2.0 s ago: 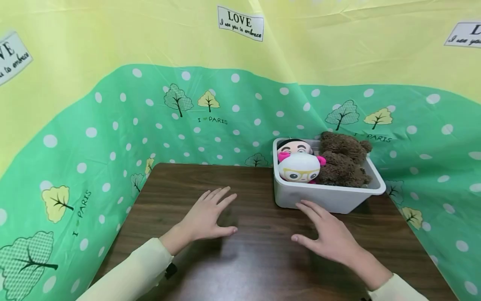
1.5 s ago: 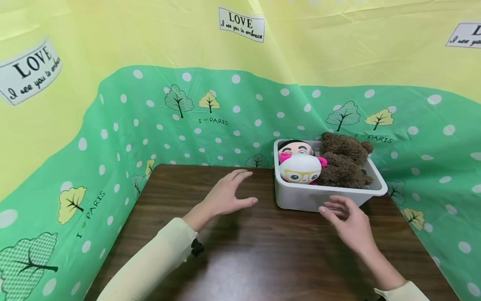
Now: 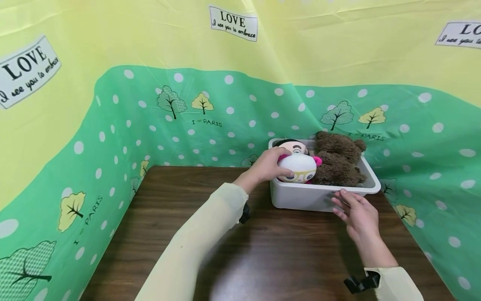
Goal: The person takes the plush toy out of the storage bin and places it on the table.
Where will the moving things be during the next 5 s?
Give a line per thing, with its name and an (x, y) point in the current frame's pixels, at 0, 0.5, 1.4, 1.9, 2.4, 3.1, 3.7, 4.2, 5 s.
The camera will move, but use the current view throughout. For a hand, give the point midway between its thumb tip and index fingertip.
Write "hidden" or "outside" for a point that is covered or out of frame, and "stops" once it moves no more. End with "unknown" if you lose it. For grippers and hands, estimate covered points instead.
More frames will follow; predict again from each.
pink and white panda plush with glasses: (298, 170) (300, 169) (280, 133) (224, 129) (198, 149) (185, 161) (186, 159) (185, 154) (185, 154)
left hand: (301, 164) (303, 162) (278, 116) (222, 115) (195, 138) (181, 149) (178, 146) (183, 136) (270, 142)

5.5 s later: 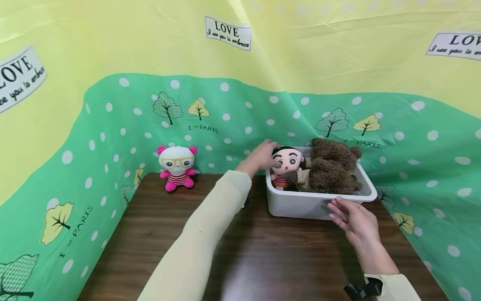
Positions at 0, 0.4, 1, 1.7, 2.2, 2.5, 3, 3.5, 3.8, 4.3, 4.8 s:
Shin-chan boy plush in striped shirt: (286, 166) (288, 166) (291, 170) (289, 154) (270, 132) (242, 132) (226, 157) (225, 168) stops
left hand: (288, 155) (292, 156) (298, 163) (294, 141) (270, 119) (242, 119) (228, 144) (229, 155) (230, 154) (227, 150) (253, 146)

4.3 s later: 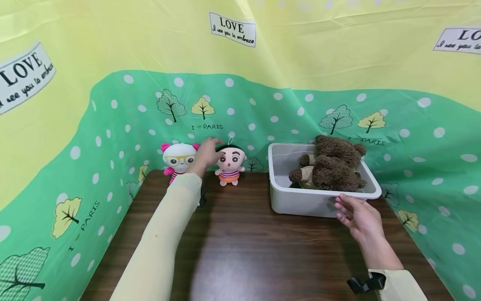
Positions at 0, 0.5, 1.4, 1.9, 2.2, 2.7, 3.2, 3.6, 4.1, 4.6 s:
brown teddy bear in tan shirt: (328, 176) (328, 176) (328, 176) (333, 178) (335, 179) (336, 179) (331, 177) (328, 168) (322, 162) (296, 142)
left hand: (230, 148) (257, 143) (343, 169) (345, 175) (345, 177) (345, 176) (340, 171) (340, 158) (325, 139) (298, 112)

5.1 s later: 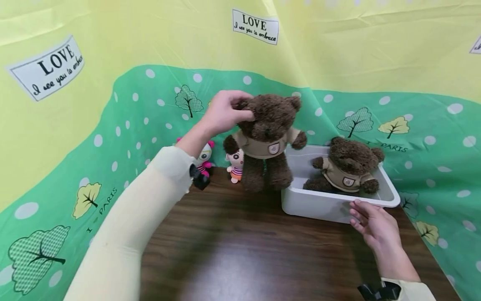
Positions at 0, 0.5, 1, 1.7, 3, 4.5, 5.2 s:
brown teddy bear in tan shirt: (265, 140) (213, 167) (187, 180) (184, 191) (187, 188) stops
left hand: (262, 108) (208, 135) (183, 149) (178, 165) (186, 149) (343, 144) (369, 154)

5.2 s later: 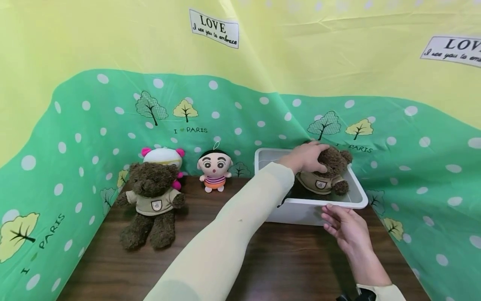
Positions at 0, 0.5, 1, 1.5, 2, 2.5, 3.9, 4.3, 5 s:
brown teddy bear in tan shirt: (323, 176) (324, 179) (324, 180) (326, 183) (321, 179) (331, 168) (222, 164) (215, 187) (215, 207)
left hand: (337, 156) (334, 164) (334, 170) (336, 173) (334, 162) (342, 141) (216, 122) (212, 151) (211, 176)

